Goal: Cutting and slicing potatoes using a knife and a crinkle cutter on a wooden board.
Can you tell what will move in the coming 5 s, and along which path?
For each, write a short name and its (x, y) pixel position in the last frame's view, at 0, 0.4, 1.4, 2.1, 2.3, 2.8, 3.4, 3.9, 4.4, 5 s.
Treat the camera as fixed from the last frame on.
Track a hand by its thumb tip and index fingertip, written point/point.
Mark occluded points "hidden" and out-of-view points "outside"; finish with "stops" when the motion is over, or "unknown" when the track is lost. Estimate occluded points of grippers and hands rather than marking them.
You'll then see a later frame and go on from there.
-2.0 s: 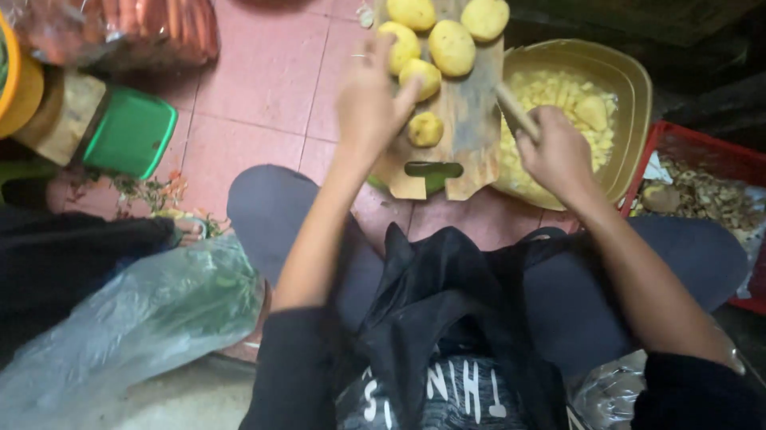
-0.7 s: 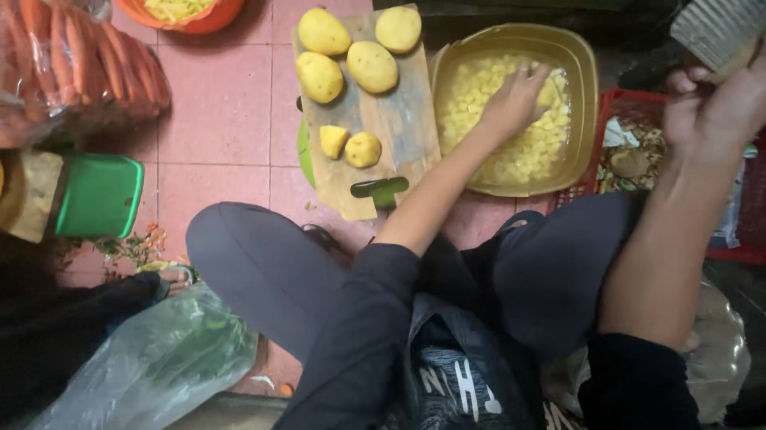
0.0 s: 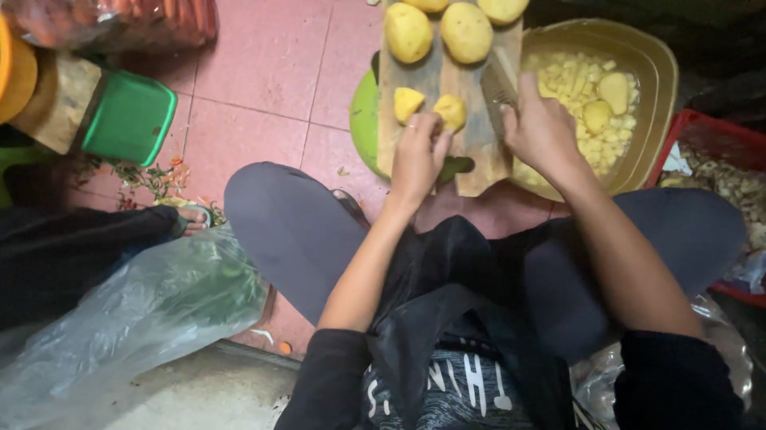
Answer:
crinkle cutter with wooden handle: (499, 86) (471, 74) (474, 78) (457, 90) (470, 100) (444, 85) (584, 83) (533, 105) (572, 103) (525, 112)
small peeled potato chunk: (450, 112) (457, 115) (457, 120) (452, 126) (453, 122) (445, 115) (472, 99) (462, 101) (468, 93) (468, 93)
left hand: (449, 136)/(439, 123) (452, 130)/(447, 112) (448, 131)/(447, 120) (447, 130)/(445, 122) (445, 130)/(444, 122) (445, 130)/(445, 121) (471, 128)/(459, 89) (456, 133)/(445, 103) (454, 143)/(457, 121) (488, 145)/(487, 135)
right hand: (506, 109)/(524, 90) (482, 91)/(492, 64) (483, 98)/(490, 70) (470, 111)/(474, 88) (477, 101)/(486, 65) (459, 115)/(462, 90) (586, 94)/(604, 73) (540, 120)/(558, 102) (577, 109)/(601, 92) (528, 127)/(550, 92)

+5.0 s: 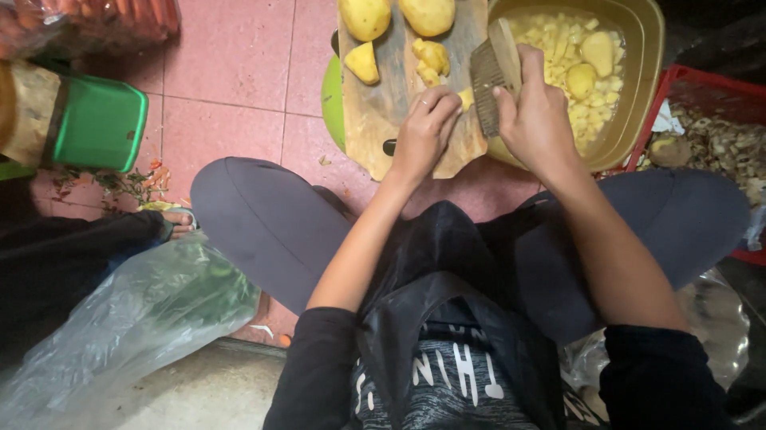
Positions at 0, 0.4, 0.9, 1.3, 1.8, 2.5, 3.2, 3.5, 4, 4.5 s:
crinkle cutter with wooden handle: (494, 74) (470, 72) (473, 91) (478, 99) (519, 82) (431, 89) (500, 82) (467, 100) (488, 95) (558, 60)
left hand: (460, 114)/(458, 103) (455, 112)/(454, 103) (457, 108)/(458, 97) (414, 80)/(421, 58) (426, 101)/(414, 84) (414, 112)/(412, 107) (444, 116)/(430, 90) (444, 124)/(439, 100) (432, 102)/(429, 79) (431, 91)/(424, 58)
right hand: (499, 90)/(518, 49) (480, 98)/(491, 65) (481, 104)/(492, 70) (491, 108)/(506, 76) (523, 86)/(545, 52) (439, 105)/(451, 74) (506, 89)/(526, 56) (475, 112)/(488, 84) (487, 103)/(501, 76) (554, 73)/(580, 47)

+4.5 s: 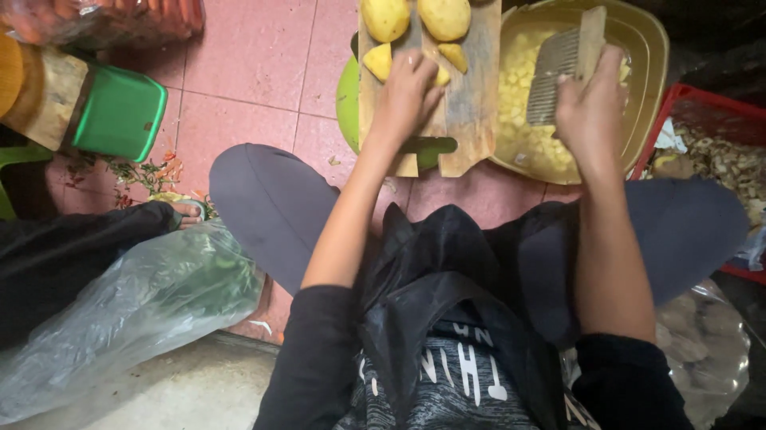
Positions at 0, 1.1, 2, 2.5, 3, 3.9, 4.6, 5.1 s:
crinkle cutter with wooden handle: (566, 69) (454, 71) (473, 84) (472, 80) (449, 79) (446, 95) (562, 77) (437, 59)
small peeled potato chunk: (445, 64) (443, 98) (442, 107) (441, 104) (439, 104) (428, 108) (456, 84) (439, 90)
left hand: (442, 94)/(437, 62) (441, 113)/(435, 97) (436, 128)/(430, 98) (434, 121)/(430, 95) (432, 122)/(430, 96) (427, 120)/(424, 97) (448, 92)/(450, 75) (436, 94)/(433, 82)
right hand: (562, 81)/(588, 57) (464, 93)/(472, 67) (482, 100)/(495, 71) (480, 99)/(494, 75) (462, 103)/(468, 81) (455, 105)/(464, 78) (558, 87)/(579, 69) (454, 76)/(456, 49)

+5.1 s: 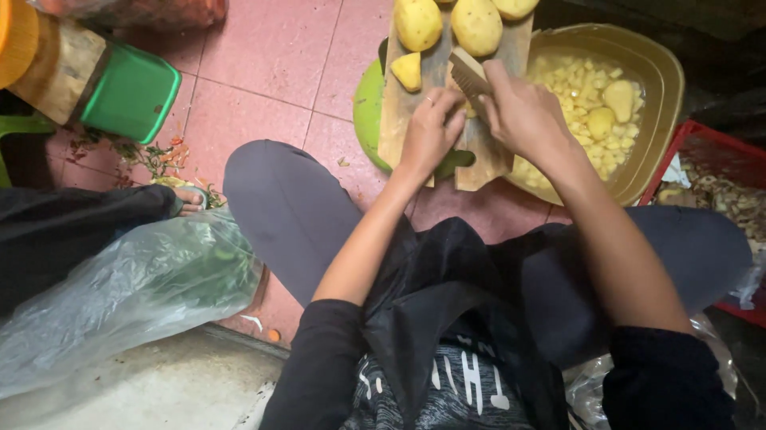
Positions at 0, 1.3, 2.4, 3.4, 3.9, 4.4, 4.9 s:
crinkle cutter with wooden handle: (470, 79) (477, 89) (484, 104) (531, 118) (509, 95) (470, 78) (469, 83)
peeled potato wedge: (407, 70) (407, 70) (407, 70) (478, 108) (468, 106) (456, 108) (451, 116)
small peeled potato chunk: (467, 109) (464, 119) (445, 112) hidden hidden hidden hidden
left hand: (463, 112)/(461, 100) (452, 125)/(446, 112) (431, 103)/(426, 91) (487, 111)/(468, 86) (466, 107)/(464, 92) (466, 108)/(460, 96) (452, 108)/(447, 98)
right hand: (485, 97)/(491, 72) (487, 107)/(499, 82) (484, 104)/(500, 84) (541, 119)/(559, 99) (514, 99)/(534, 74) (477, 105)/(488, 91) (464, 105)/(477, 85)

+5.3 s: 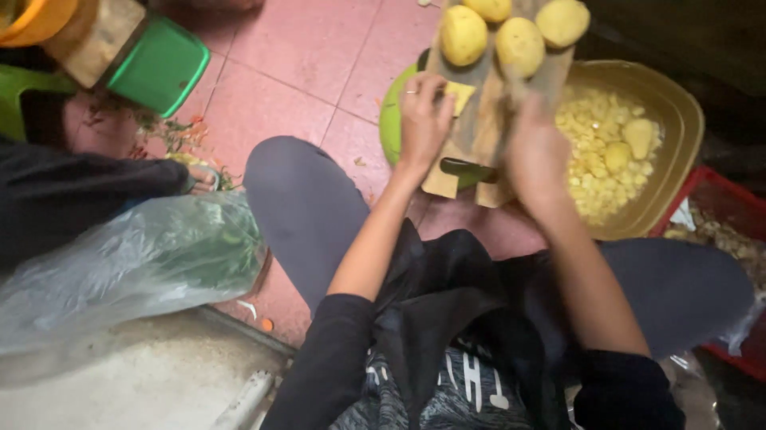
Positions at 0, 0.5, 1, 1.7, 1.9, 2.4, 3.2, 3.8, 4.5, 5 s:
crinkle cutter with wooden handle: (515, 105) (682, 93) (542, 112) (525, 104) (524, 101) (532, 105) (506, 135) (539, 104) (500, 86) (497, 89)
peeled potato wedge: (457, 96) (457, 95) (457, 95) (457, 95) (457, 95) (457, 95) (467, 99) (486, 110) (482, 110) (479, 116)
left hand: (450, 98)/(442, 84) (504, 140)/(519, 114) (510, 132)/(509, 127) (507, 138)/(510, 131) (509, 141)/(508, 126) (494, 135)/(497, 123) (459, 95)/(456, 75) (481, 109)/(478, 96) (477, 104)/(472, 97) (473, 110)/(473, 103)
right hand: (518, 124)/(528, 111) (681, 90)/(699, 80) (543, 122)/(567, 105) (523, 131)/(538, 113) (527, 128)/(542, 107) (539, 120)/(556, 93) (526, 135)/(539, 118) (547, 103)/(566, 86) (503, 102)/(516, 74) (499, 97)/(515, 68)

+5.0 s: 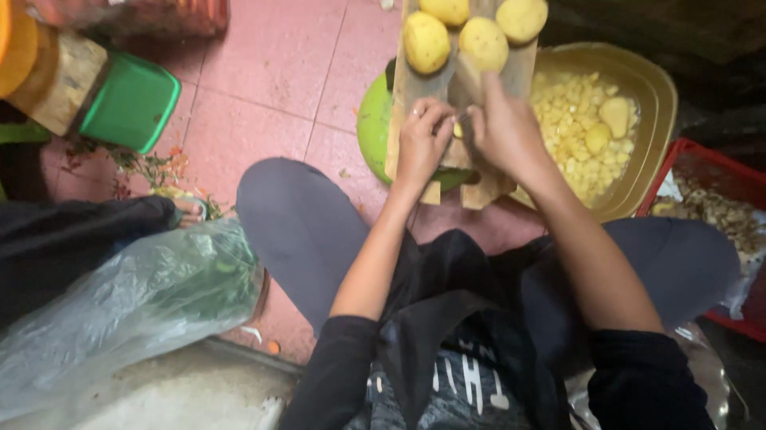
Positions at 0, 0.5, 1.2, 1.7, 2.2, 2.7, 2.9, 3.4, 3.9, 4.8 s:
crinkle cutter with wooden handle: (472, 100) (466, 104) (503, 118) (479, 107) (465, 116) (502, 119) (640, 129) (532, 84) (548, 73) (580, 107)
whole peeled potato: (482, 44) (482, 44) (482, 44) (482, 44) (482, 44) (493, 49) (500, 47) (470, 108) (453, 113) (418, 115)
left hand: (451, 121)/(450, 115) (447, 122)/(448, 115) (457, 148)/(452, 110) (452, 139)/(448, 111) (448, 139)/(446, 118) (481, 63)/(509, 22) (486, 59)/(519, 28) (447, 80)/(450, 71) (460, 120)/(449, 90) (428, 121)/(403, 91)
right hand: (474, 108)/(487, 79) (476, 117)/(485, 82) (508, 124)/(526, 108) (485, 120)/(497, 98) (474, 127)/(484, 97) (515, 127)/(528, 100) (633, 134)/(677, 112) (535, 89)/(555, 71) (550, 83)/(567, 63) (591, 96)/(609, 87)

